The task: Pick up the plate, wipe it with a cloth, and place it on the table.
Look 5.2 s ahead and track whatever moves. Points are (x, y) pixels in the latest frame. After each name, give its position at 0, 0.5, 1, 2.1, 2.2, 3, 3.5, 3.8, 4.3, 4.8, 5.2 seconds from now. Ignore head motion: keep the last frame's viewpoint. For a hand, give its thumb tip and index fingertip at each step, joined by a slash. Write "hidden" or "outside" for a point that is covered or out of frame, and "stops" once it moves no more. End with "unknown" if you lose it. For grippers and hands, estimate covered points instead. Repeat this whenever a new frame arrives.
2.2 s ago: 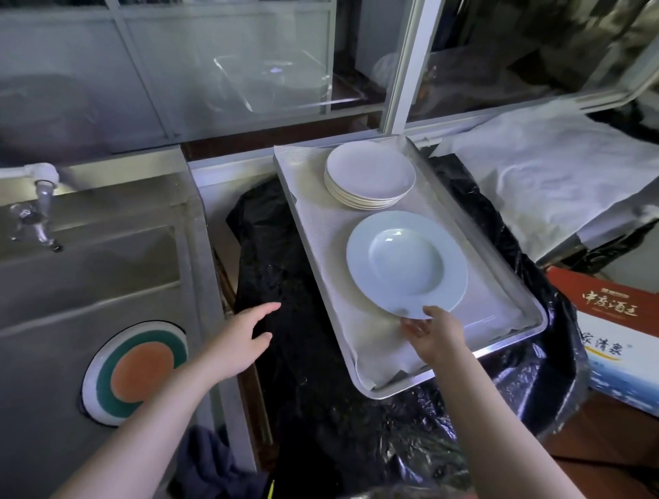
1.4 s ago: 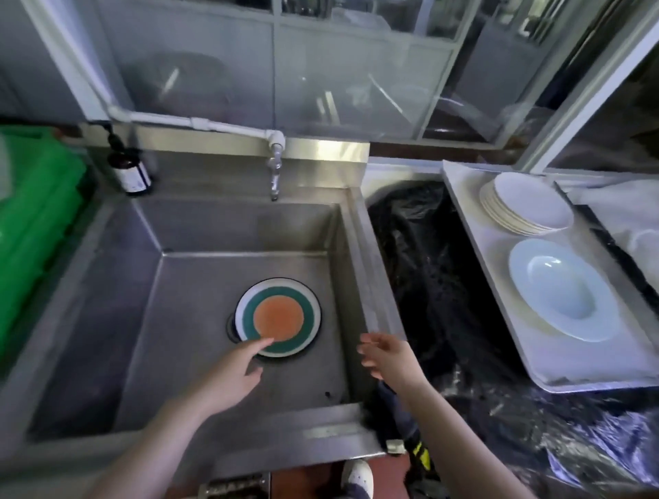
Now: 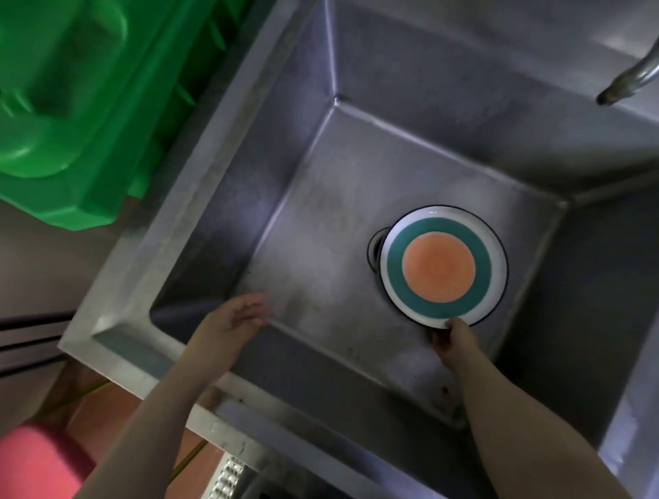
teal, white and orange plate: (443, 268) (435, 278) (430, 306) hidden hidden hidden hidden hidden hidden hidden outside
left hand: (256, 324)/(265, 299) (263, 320)/(274, 298) (279, 280)/(281, 260) unknown
right hand: (441, 325)/(440, 320) (445, 322)/(443, 312) (490, 383)/(493, 354) unknown

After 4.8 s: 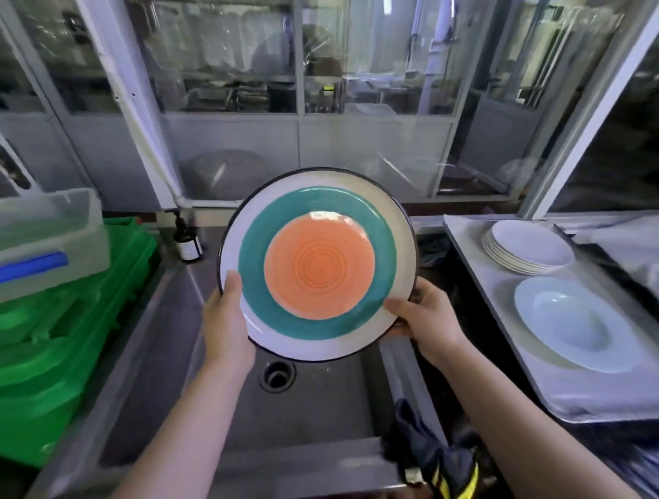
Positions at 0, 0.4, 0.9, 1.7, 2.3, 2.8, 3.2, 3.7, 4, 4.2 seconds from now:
teal, white and orange plate: (318, 264) (324, 309) (296, 330) (242, 304) (232, 240) (218, 251) (238, 264) (257, 288) (262, 285) (260, 300)
dark gray and yellow cloth: (435, 458) (435, 458) (427, 422) (332, 276) (309, 311) (325, 270) (272, 281) (258, 283) (204, 330) (260, 250)
left hand: (233, 269)/(249, 269) (253, 326)/(265, 329) (228, 371)/(237, 367) (137, 361)/(146, 367) (111, 316)/(158, 328) (113, 326)/(136, 310) (135, 324)/(167, 316) (154, 340)/(183, 332) (153, 336)/(187, 332) (149, 338)/(185, 357)
right hand: (385, 302)/(387, 289) (418, 382)/(425, 377) (421, 421)/(419, 386) (350, 286)/(316, 264) (303, 342)/(278, 324) (342, 300)/(308, 281) (300, 306)/(252, 274) (258, 306)/(236, 262) (225, 360)/(177, 318) (275, 262)/(242, 211)

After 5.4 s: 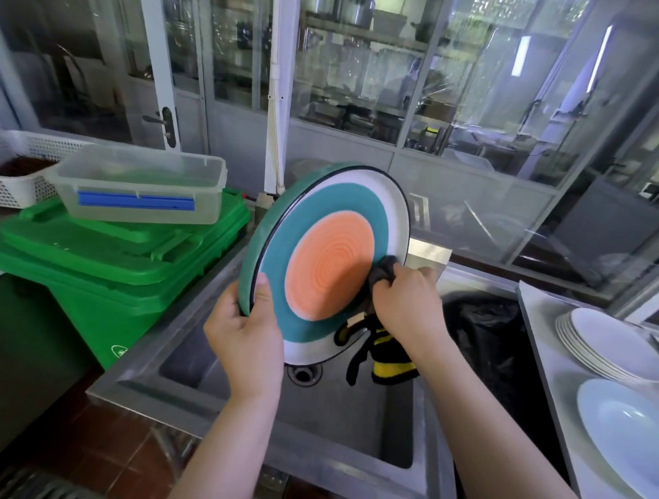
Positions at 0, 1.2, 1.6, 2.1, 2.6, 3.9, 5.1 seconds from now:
teal, white and orange plate: (325, 264) (343, 281) (327, 277) (301, 263) (336, 252) (386, 218) (353, 202)
dark gray and yellow cloth: (381, 329) (299, 291) (312, 314) (379, 303) (365, 298) (424, 324) (376, 147)
left hand: (256, 273)/(274, 288) (248, 279)/(276, 286) (235, 274)/(262, 289) (222, 259)/(246, 296) (283, 262)/(282, 262) (317, 194)/(323, 195) (345, 204)/(330, 182)
right hand: (387, 279)/(383, 277) (290, 303)/(270, 276) (284, 344)/(262, 335) (376, 335)/(351, 309) (388, 269)/(388, 250) (511, 216)/(450, 216) (354, 187)/(334, 138)

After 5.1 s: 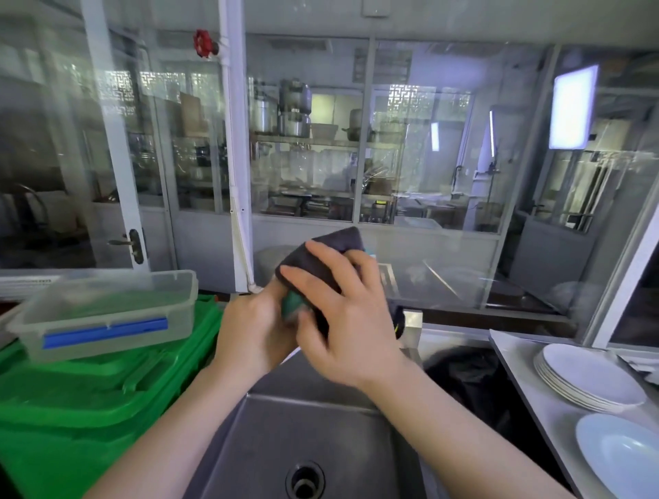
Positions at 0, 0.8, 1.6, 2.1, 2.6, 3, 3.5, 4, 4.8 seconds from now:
teal, white and orange plate: (314, 309) (322, 327) (325, 256) (324, 267) (332, 241) (330, 211) (336, 224) (354, 210) (329, 233)
dark gray and yellow cloth: (321, 270) (399, 323) (419, 359) (445, 336) (422, 316) (386, 340) (437, 320) (354, 315) (390, 298)
left hand: (307, 313)/(292, 295) (297, 336)/(286, 326) (273, 302)/(257, 279) (259, 248)/(255, 240) (270, 241)/(262, 231) (279, 239)/(273, 241) (269, 223)/(262, 220) (317, 236)/(304, 235) (291, 251)/(276, 248)
right hand: (310, 304)/(288, 267) (394, 269)/(377, 253) (403, 287)/(396, 279) (414, 263)/(397, 251) (431, 246)/(419, 245) (386, 265)/(386, 258) (424, 244)/(415, 237) (355, 271)/(386, 229) (400, 276)/(382, 242)

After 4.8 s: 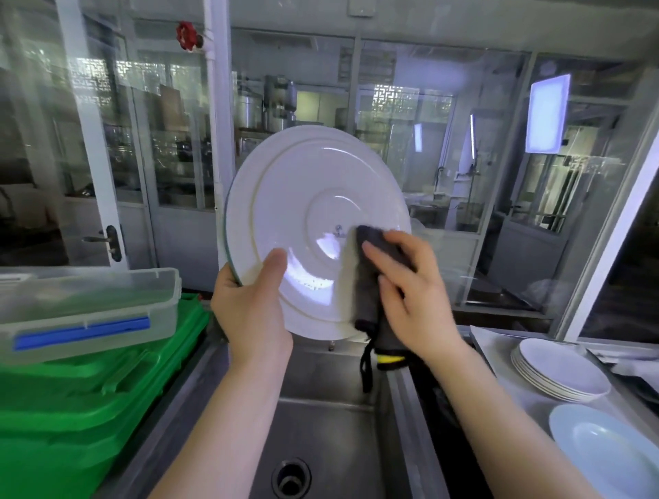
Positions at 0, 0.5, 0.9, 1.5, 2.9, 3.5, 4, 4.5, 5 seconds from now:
teal, white and orange plate: (319, 233) (329, 244) (357, 260) (319, 234) (317, 272) (308, 265) (322, 272) (330, 259) (339, 302)
dark gray and yellow cloth: (379, 296) (376, 281) (356, 272) (357, 335) (357, 315) (360, 338) (327, 312) (352, 324) (376, 374)
left hand: (282, 251)/(266, 248) (298, 258)/(285, 257) (325, 266)/(306, 256) (283, 253)/(268, 246) (287, 274)/(269, 276) (283, 270)/(266, 264) (300, 271)/(281, 271) (323, 290)/(287, 307) (334, 331)/(318, 330)
right hand: (389, 275)/(371, 242) (379, 257)/(376, 218) (358, 251)/(338, 217) (367, 330)/(346, 299) (375, 334)/(340, 311) (373, 347)/(347, 314) (343, 325)/(309, 277) (356, 265)/(358, 245) (378, 310)/(361, 303)

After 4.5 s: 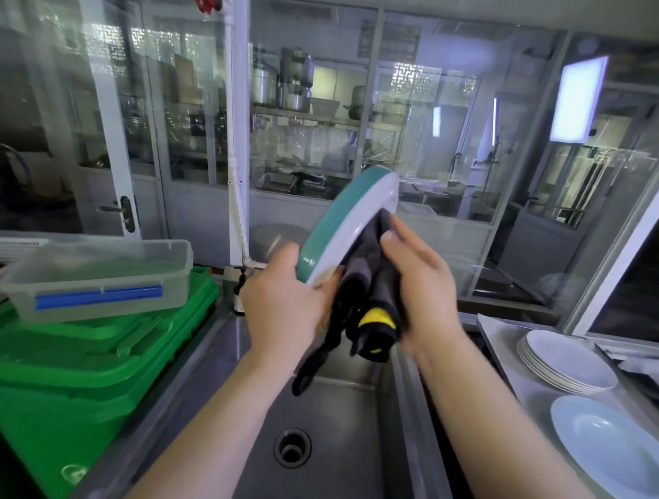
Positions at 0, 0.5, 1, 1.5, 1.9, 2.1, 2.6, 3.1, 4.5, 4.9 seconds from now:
teal, white and orange plate: (348, 231) (354, 277) (359, 265) (294, 243) (312, 290) (296, 288) (292, 294) (302, 298) (319, 411) (348, 417)
dark gray and yellow cloth: (367, 298) (387, 349) (418, 361) (408, 326) (330, 250) (274, 277) (311, 337) (371, 327) outside outside
left hand: (340, 262)/(303, 277) (347, 304)/(332, 302) (282, 268)/(296, 259) (236, 272)/(230, 270) (259, 319)/(251, 327) (242, 314)/(238, 321) (239, 322)/(210, 327) (249, 323)/(240, 324) (273, 420)/(277, 412) (301, 418)/(306, 411)
right hand: (375, 239)/(377, 219) (393, 286)/(375, 279) (415, 288)/(401, 277) (415, 304)/(431, 282) (324, 242)/(320, 215) (279, 295)/(257, 268) (308, 368)/(272, 359) (367, 370)/(353, 364) outside (427, 480)/(429, 469)

